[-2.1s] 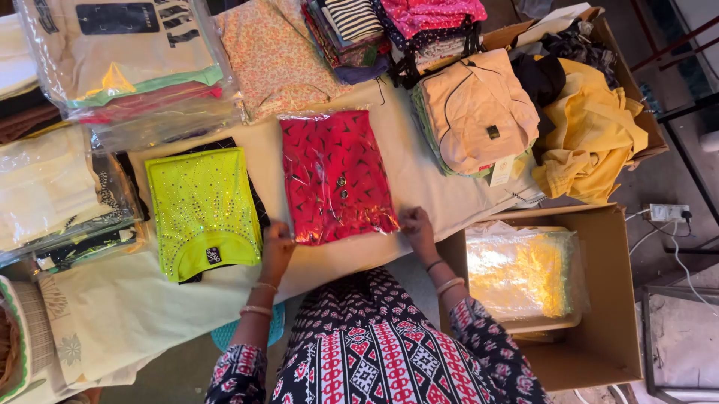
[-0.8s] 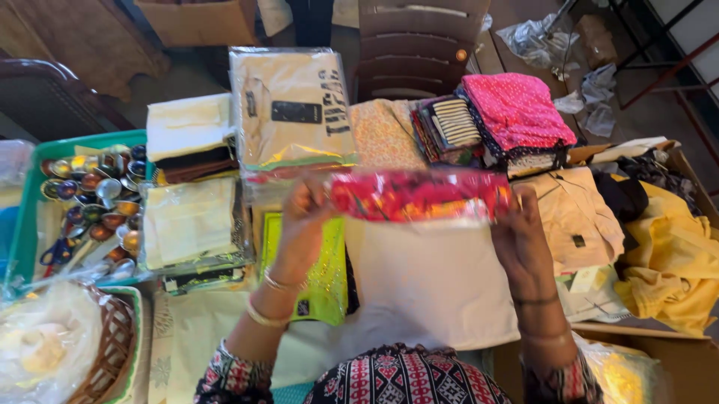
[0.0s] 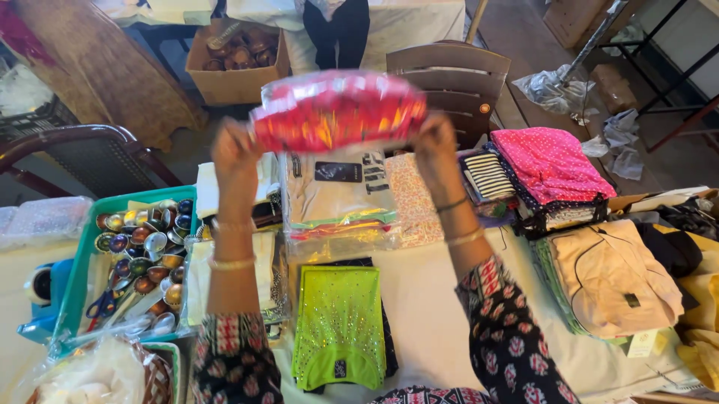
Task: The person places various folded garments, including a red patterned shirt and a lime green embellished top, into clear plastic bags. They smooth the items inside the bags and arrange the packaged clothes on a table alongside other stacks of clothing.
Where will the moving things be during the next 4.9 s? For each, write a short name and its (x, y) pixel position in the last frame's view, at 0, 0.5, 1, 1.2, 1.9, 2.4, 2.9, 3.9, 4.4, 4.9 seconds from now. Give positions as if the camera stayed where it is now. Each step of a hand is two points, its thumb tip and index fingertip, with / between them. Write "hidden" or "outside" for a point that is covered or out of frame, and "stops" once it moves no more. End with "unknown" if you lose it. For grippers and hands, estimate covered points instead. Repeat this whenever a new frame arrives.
red patterned shirt in clear bag: (337, 112) (330, 159) (338, 156) (338, 156) (341, 151) (322, 157) (316, 159) (345, 155) (360, 193) (360, 193)
left hand: (263, 139)/(241, 145) (284, 221)/(277, 214) (332, 181)/(312, 154) (334, 183)/(313, 157) (348, 172)/(330, 147) (345, 156)/(326, 136) (335, 153)/(319, 135) (369, 174)/(353, 150) (434, 265)/(436, 248) (430, 239)/(409, 218)
right hand: (414, 139)/(426, 133) (390, 211)/(395, 198) (391, 213)/(399, 196) (412, 218)/(418, 203) (478, 308)/(483, 291) (483, 315)/(487, 296) stops

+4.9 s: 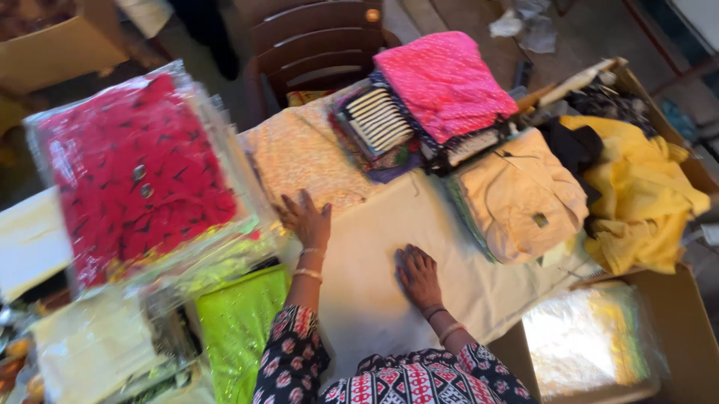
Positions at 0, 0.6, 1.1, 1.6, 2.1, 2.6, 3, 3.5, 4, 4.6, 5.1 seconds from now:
clear plastic bag: hidden hidden hidden (556, 321) (651, 335) (512, 289) (415, 297) (378, 313) (364, 323) (388, 274) (374, 296)
left hand: (330, 206)/(301, 190) (389, 278)/(380, 250) (379, 282)/(371, 255) (373, 283)/(362, 258) (365, 281)/(355, 253) (389, 307)/(401, 293) (377, 300)/(374, 281) (350, 312)/(357, 299) (321, 314)/(312, 292) (339, 308)/(328, 296) (350, 313)/(330, 297)
right hand: (400, 270)/(401, 250) (404, 276)/(406, 256) (528, 345)/(531, 351) (508, 342)/(524, 363) (627, 371)/(624, 372) (570, 328)/(552, 331) (477, 303)/(466, 296) (432, 320)/(435, 293) (385, 263)/(393, 261) (425, 239)/(428, 242) (416, 266)/(416, 252)

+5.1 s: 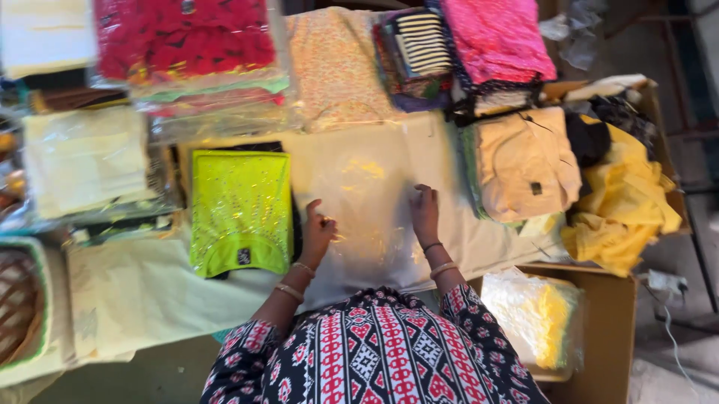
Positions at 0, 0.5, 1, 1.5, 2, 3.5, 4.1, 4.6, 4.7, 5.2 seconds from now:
lime green embellished top: (240, 211) (237, 204) (238, 205) (240, 207) (239, 208) (394, 209) (435, 267) (446, 267) (430, 262) (411, 241)
clear plastic bag: (368, 208) (369, 187) (369, 187) (369, 187) (369, 187) (369, 187) (392, 197) (393, 196) (393, 196) (404, 202)
left hand: (335, 221)/(320, 201) (228, 221)/(198, 206) (228, 219)/(189, 204) (230, 219)/(212, 201) (246, 223)/(225, 200) (345, 222)/(337, 205) (386, 249)/(385, 232) (391, 248)/(388, 236) (390, 241)/(390, 232) (404, 252)/(417, 232)
right hand: (412, 199)/(418, 186) (348, 208)/(345, 199) (285, 205)/(290, 181) (274, 204)/(285, 172) (274, 217)/(268, 202) (398, 214)/(394, 209) (430, 275)/(441, 266) (442, 277)/(458, 262) (429, 285)/(442, 262) (412, 268)/(418, 246)

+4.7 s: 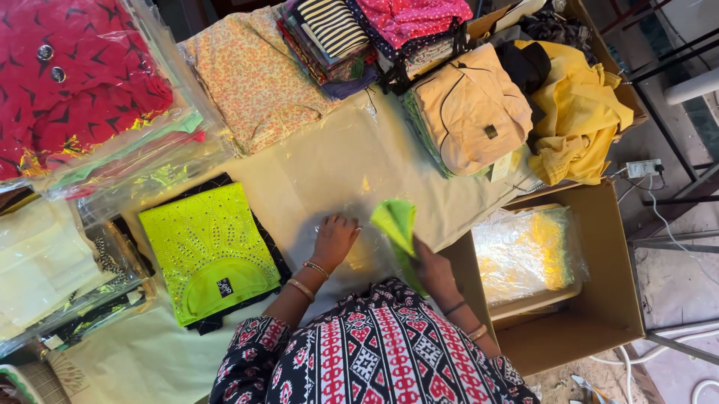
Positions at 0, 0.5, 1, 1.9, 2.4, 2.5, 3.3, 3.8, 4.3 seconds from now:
lime green embellished top: (402, 238) (378, 224) (345, 188) (355, 205) (343, 200) (342, 197) (339, 185) (338, 187) (346, 188)
clear plastic bag: (343, 189) (351, 192) (346, 184) (349, 204) (341, 202) (341, 198) (344, 196) (343, 197) (345, 189)
left hand: (359, 231)/(356, 222) (372, 238)/(378, 215) (383, 253)/(391, 232) (377, 268)/(387, 246) (378, 272)/(385, 253) (379, 272)/(386, 253) (346, 277)/(342, 269) (334, 257)/(332, 258) (322, 253)/(321, 252)
right hand: (410, 259)/(414, 234) (389, 249)/(387, 226) (353, 210)/(356, 172) (367, 256)/(356, 241) (339, 226)/(338, 196) (335, 219)/(334, 190) (429, 251)/(432, 241) (402, 220)/(406, 205) (413, 214)/(412, 212)

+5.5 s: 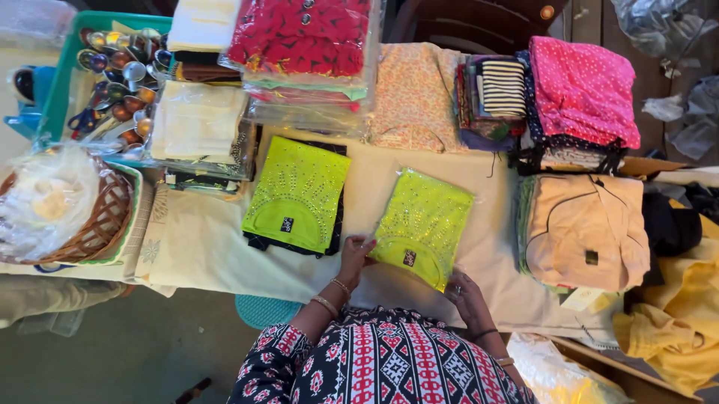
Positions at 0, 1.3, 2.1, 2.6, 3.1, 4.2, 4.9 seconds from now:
lime green embellished top: (424, 227) (344, 232) (203, 74) outside outside (294, 1) (294, 1)
clear plastic bag: (424, 227) (345, 228) (213, 74) outside outside (295, 1) (295, 1)
left hand: (373, 244)/(363, 238) (295, 258)/(290, 235) (113, 113)/(93, 96) (242, 45)/(239, 29) (241, 38)/(238, 23) (336, 170)/(342, 161) (384, 264)/(397, 242)
right hand: (454, 274)/(449, 267) (385, 259)/(384, 238) (263, 117)/(273, 87) (343, 42)/(361, 13) (354, 48)/(358, 21) (422, 300)/(438, 287) (457, 372)/(464, 382)

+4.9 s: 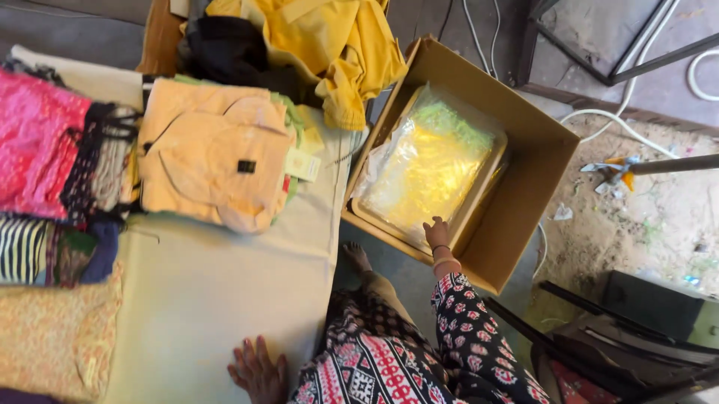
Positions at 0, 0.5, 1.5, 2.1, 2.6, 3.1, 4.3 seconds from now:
clear plastic bag: hidden (437, 160) (341, 241) (214, 336) (216, 366) outside (201, 339)
left hand: (283, 353)/(258, 337) (294, 346)/(270, 332) (282, 362)/(267, 345) (215, 378)/(216, 367) (204, 399)/(208, 395) outside (263, 364)/(258, 359)
right hand: (422, 223)/(433, 215) (419, 201)/(436, 201) (423, 244)/(423, 239) (266, 296)/(260, 287) (266, 330)/(248, 315) (242, 353)/(227, 324) (267, 331)/(242, 334)

